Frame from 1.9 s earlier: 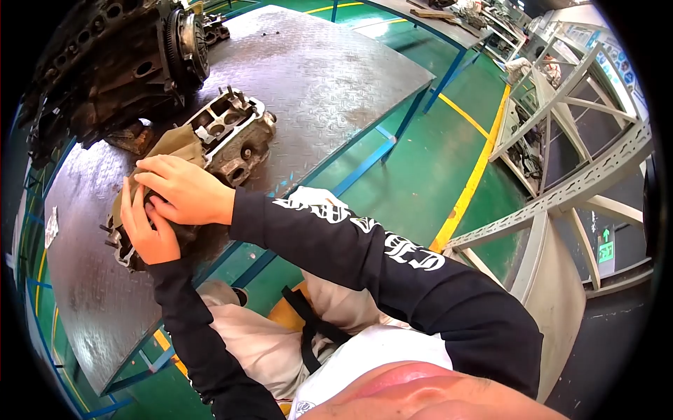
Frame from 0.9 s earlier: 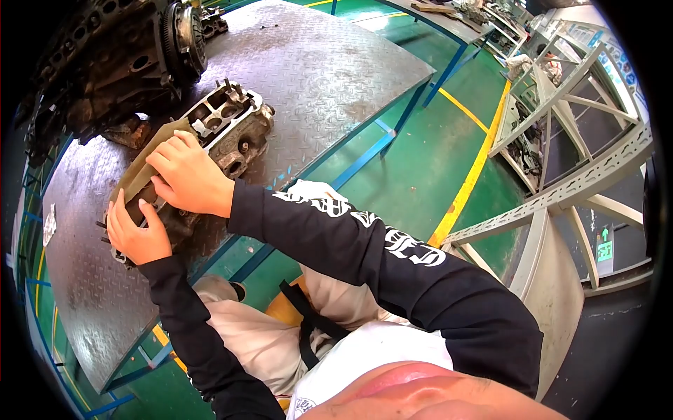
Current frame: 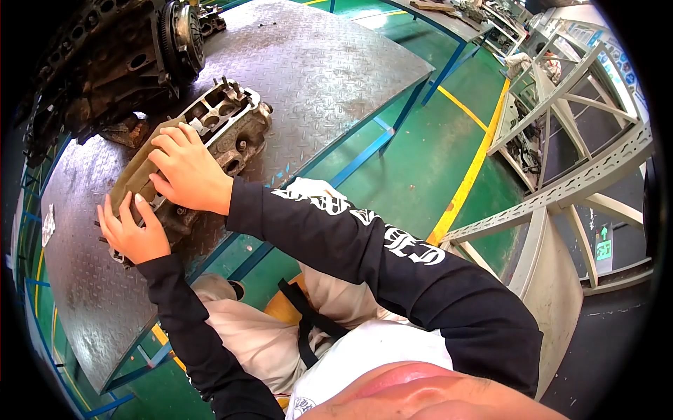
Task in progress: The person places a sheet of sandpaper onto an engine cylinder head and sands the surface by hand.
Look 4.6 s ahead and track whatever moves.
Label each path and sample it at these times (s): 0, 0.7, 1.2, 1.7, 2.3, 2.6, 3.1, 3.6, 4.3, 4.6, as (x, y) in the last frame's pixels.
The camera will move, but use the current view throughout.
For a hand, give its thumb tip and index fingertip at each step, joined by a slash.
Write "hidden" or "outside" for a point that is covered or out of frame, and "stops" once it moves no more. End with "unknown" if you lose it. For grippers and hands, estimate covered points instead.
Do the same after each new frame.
brown folded sandpaper sheet: (142, 163) (141, 167) (140, 168) (138, 172) (138, 176) (138, 176) (142, 165) stops
left hand: (134, 199)/(119, 191) (130, 199)/(110, 188) (135, 198)/(113, 180) (136, 198)/(107, 184) (147, 195)/(121, 173) (148, 192)/(121, 173) (137, 200)/(112, 182) (131, 204)/(110, 186) (131, 205)/(110, 187) (131, 204)/(118, 189)
right hand: (156, 180)/(153, 155) (149, 175)/(144, 149) (147, 188)/(136, 154) (150, 189)/(134, 159) (151, 190)/(131, 164) (150, 190)/(134, 163) (148, 176)/(142, 150) (149, 181)/(145, 155) (151, 174)/(148, 150) (151, 175)/(154, 155)

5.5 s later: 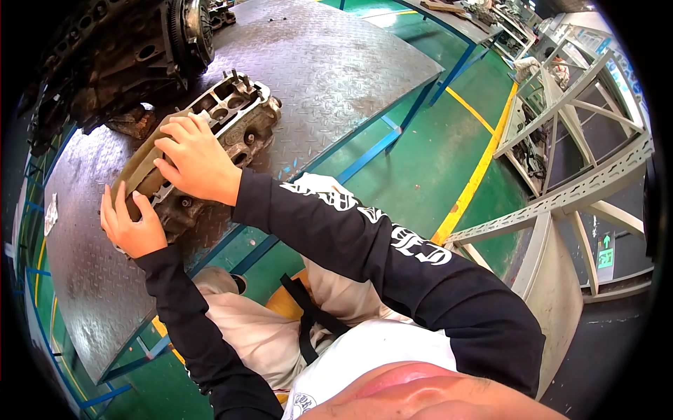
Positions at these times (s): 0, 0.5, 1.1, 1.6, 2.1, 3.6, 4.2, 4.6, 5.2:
left hand: (132, 196)/(117, 181) (138, 191)/(125, 171) (155, 184)/(137, 163) (150, 188)/(137, 171) (135, 192)/(120, 177) (142, 188)/(119, 172) (148, 183)/(123, 169) (139, 190)/(115, 174) (136, 191)/(115, 176)
right hand: (160, 165)/(158, 140) (153, 170)/(149, 150) (151, 185)/(141, 163) (151, 186)/(143, 157) (151, 176)/(149, 150) (151, 180)/(144, 148) (150, 187)/(144, 157) (150, 176)/(149, 149) (153, 176)/(156, 150)

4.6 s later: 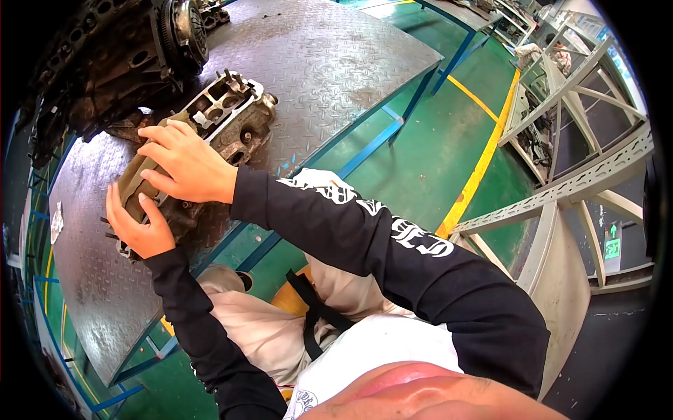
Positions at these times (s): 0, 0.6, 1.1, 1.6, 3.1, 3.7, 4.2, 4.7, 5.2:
left hand: (138, 195)/(114, 181) (135, 196)/(114, 184) (134, 195)/(120, 185) (132, 195)/(107, 187) (140, 194)/(126, 175) (138, 196)/(121, 184) (140, 194)/(124, 186) (139, 194)/(125, 185) (144, 193)/(129, 181)
right hand: (147, 181)/(144, 155) (151, 180)/(152, 155) (149, 171)/(157, 150) (151, 172)/(148, 138) (150, 183)/(141, 154) (149, 172)/(146, 142) (150, 177)/(150, 149) (151, 174)/(151, 148) (152, 179)/(148, 157)

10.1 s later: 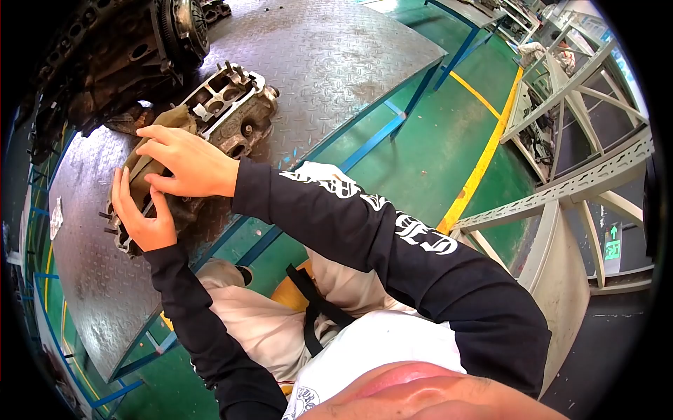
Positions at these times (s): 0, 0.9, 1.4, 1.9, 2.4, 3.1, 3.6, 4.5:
brown folded sandpaper sheet: (146, 162) (145, 157) (145, 156) (145, 155) (146, 154) (145, 161) (142, 164) (127, 200)
left hand: (148, 184)/(127, 166) (138, 192)/(121, 176) (138, 189)/(122, 176) (136, 188)/(118, 179) (139, 189)/(119, 180) (140, 190)/(119, 183) (141, 194)/(126, 185) (126, 219)/(118, 226)
right hand: (150, 182)/(143, 152) (151, 174)/(145, 148) (150, 173)/(148, 144) (155, 172)/(157, 143) (158, 170)/(159, 143) (166, 161)/(154, 143) (163, 161)/(153, 147) (136, 169)/(137, 163)

